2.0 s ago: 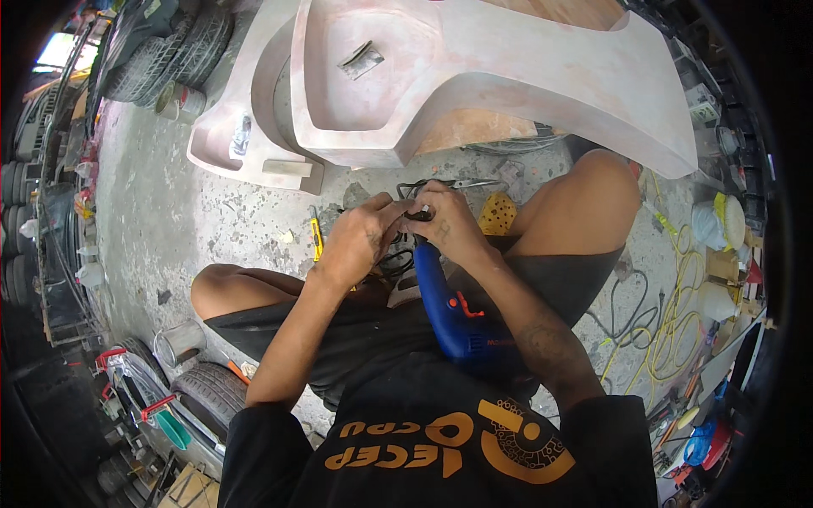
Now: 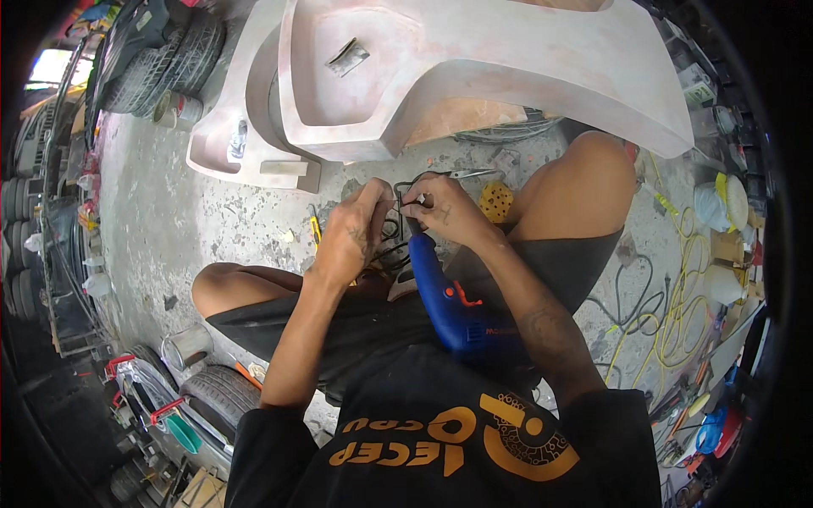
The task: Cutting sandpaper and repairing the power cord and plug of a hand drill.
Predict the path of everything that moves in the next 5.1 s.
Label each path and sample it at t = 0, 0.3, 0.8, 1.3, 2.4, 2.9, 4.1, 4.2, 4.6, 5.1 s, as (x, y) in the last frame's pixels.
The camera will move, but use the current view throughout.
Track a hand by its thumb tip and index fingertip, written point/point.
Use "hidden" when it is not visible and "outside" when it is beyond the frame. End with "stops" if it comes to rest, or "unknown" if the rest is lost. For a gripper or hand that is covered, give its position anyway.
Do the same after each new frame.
metal chuck key: (412, 203) (411, 205) (392, 211) (395, 208) (411, 204) (408, 202) (414, 194) (414, 195) (417, 198) (423, 197)
left hand: (382, 209)/(381, 200) (379, 217)/(372, 210) (364, 216)/(360, 209) (380, 213)/(390, 201) (390, 225)/(393, 212) (387, 211)/(391, 201) (389, 219)/(392, 198) (384, 211)/(396, 186) (389, 217)/(396, 203) (390, 217)/(395, 206)

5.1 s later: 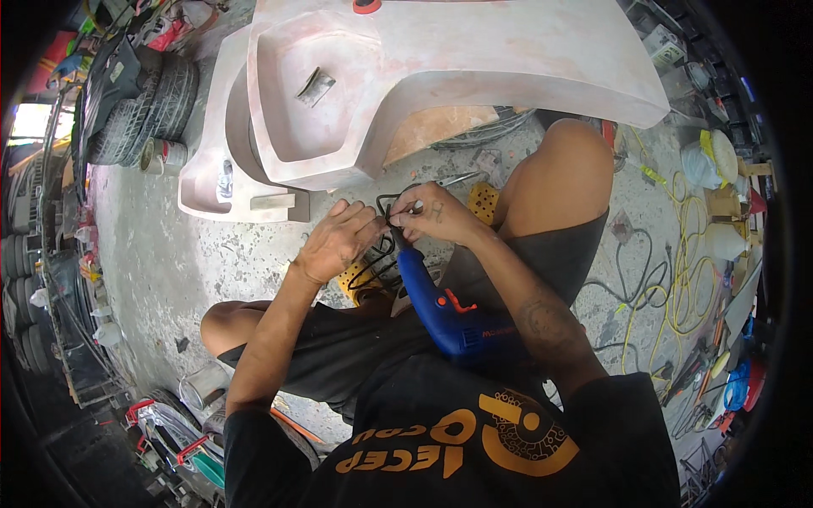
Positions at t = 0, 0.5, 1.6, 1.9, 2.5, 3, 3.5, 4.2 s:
metal chuck key: (406, 212) (410, 213) (409, 211) (408, 213) (410, 213) (405, 216) (398, 226) (391, 225)
left hand: (377, 237)/(381, 226) (383, 230)/(383, 232) (378, 243)/(368, 222) (384, 237)/(384, 223) (387, 243)/(371, 221) (385, 235)/(383, 245) (373, 256)/(376, 235) (360, 231)/(361, 221)

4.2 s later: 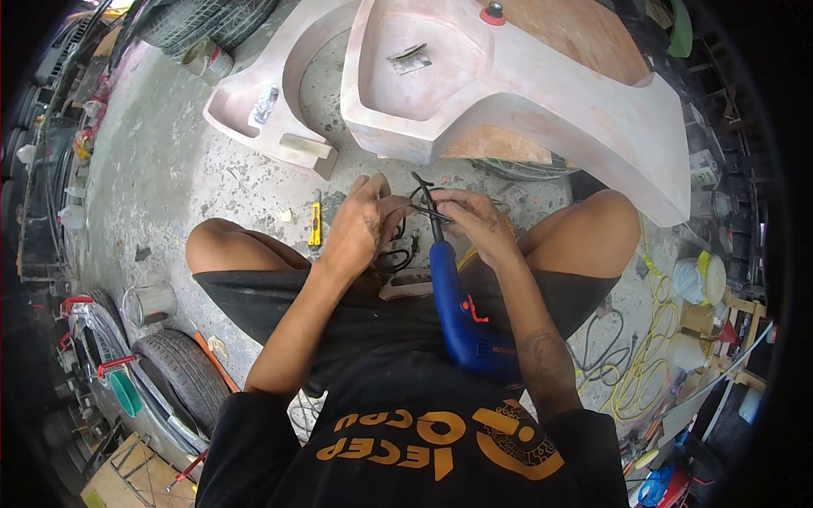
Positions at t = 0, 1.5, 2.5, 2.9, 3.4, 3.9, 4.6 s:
left hand: (402, 204)/(408, 195) (411, 201)/(411, 178) (411, 202)/(430, 188) (419, 200)/(426, 191) (417, 190)/(421, 187) (421, 203)/(425, 195) (417, 200)/(416, 195)

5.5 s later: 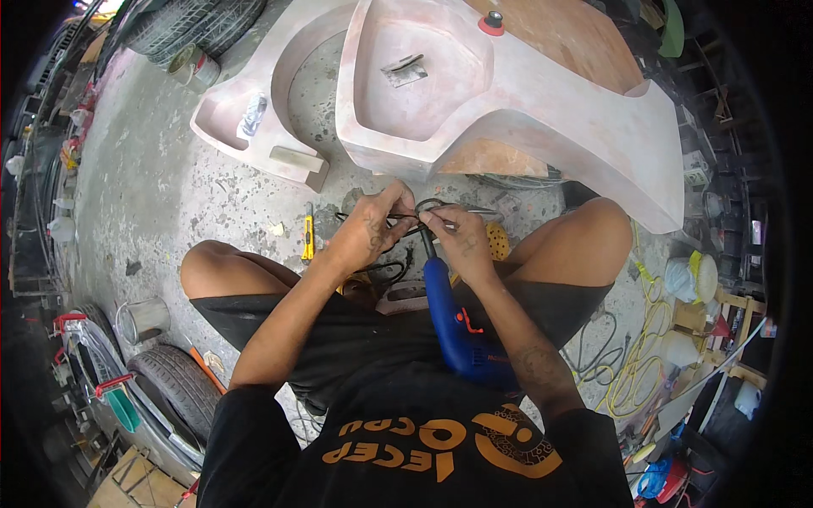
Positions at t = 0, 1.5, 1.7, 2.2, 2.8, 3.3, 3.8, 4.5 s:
blue electric hand drill: (456, 335) (461, 337) (461, 337) (462, 341) (463, 337) (477, 354) (501, 375) (590, 343)
black power cord with plug: (391, 265) (390, 269) (390, 269) (366, 277) (378, 270) stops
left hand: (410, 223)/(407, 207) (420, 220)/(424, 211) (419, 219)/(427, 209) (414, 216)/(420, 206) (404, 235)/(419, 210) (431, 348)/(470, 319) (454, 380)/(488, 326) (516, 380)/(529, 330)
right hand: (421, 218)/(426, 215) (436, 213)/(432, 212) (436, 210)/(428, 209) (435, 201)/(429, 210) (474, 320)/(481, 302) (502, 456)/(499, 460) (567, 444)/(550, 355) (680, 370)/(654, 219)

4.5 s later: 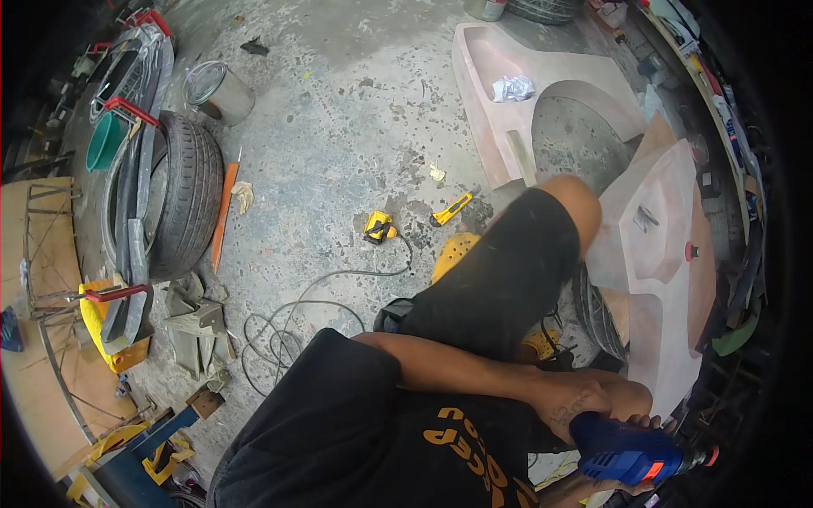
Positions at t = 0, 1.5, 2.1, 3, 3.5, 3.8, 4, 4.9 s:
blue electric hand drill: (622, 451) hidden hidden hidden hidden (556, 409) (600, 398) (600, 398)
black power cord with plug: (553, 328) (479, 287) (507, 284) (342, 201) (354, 225) (342, 218) (360, 214) (427, 298)
yellow extension socket: (379, 227) (379, 227) (379, 227) (379, 227) (393, 228) (389, 219) (417, 201) (646, 333)
left hand: (563, 449)/(598, 424) (497, 280)/(498, 276) (536, 243)/(535, 243) (359, 206)/(343, 210) (385, 246)/(361, 230) (362, 229)/(349, 207) (383, 211)/(370, 194) (506, 343)/(535, 280)

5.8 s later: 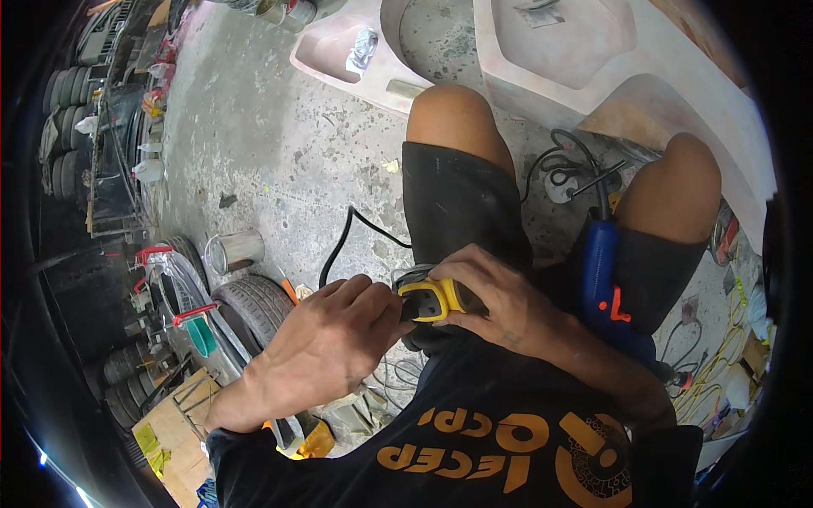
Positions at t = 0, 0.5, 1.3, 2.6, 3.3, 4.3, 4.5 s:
black power cord with plug: (401, 307) (387, 289) (395, 302) (392, 282) (388, 287) (407, 290) (355, 289)
left hand: (400, 335)/(388, 317) (377, 313)/(374, 281) (388, 330)/(386, 306) (388, 288)/(362, 296) (384, 310)/(379, 271) (416, 326)/(411, 289) (359, 312)/(343, 273)
right hand: (446, 320)/(436, 275) (444, 307)/(445, 260) (445, 315)/(439, 270) (442, 313)/(439, 268) (442, 312)/(440, 266) (442, 314)/(439, 269) (444, 317)/(451, 273)

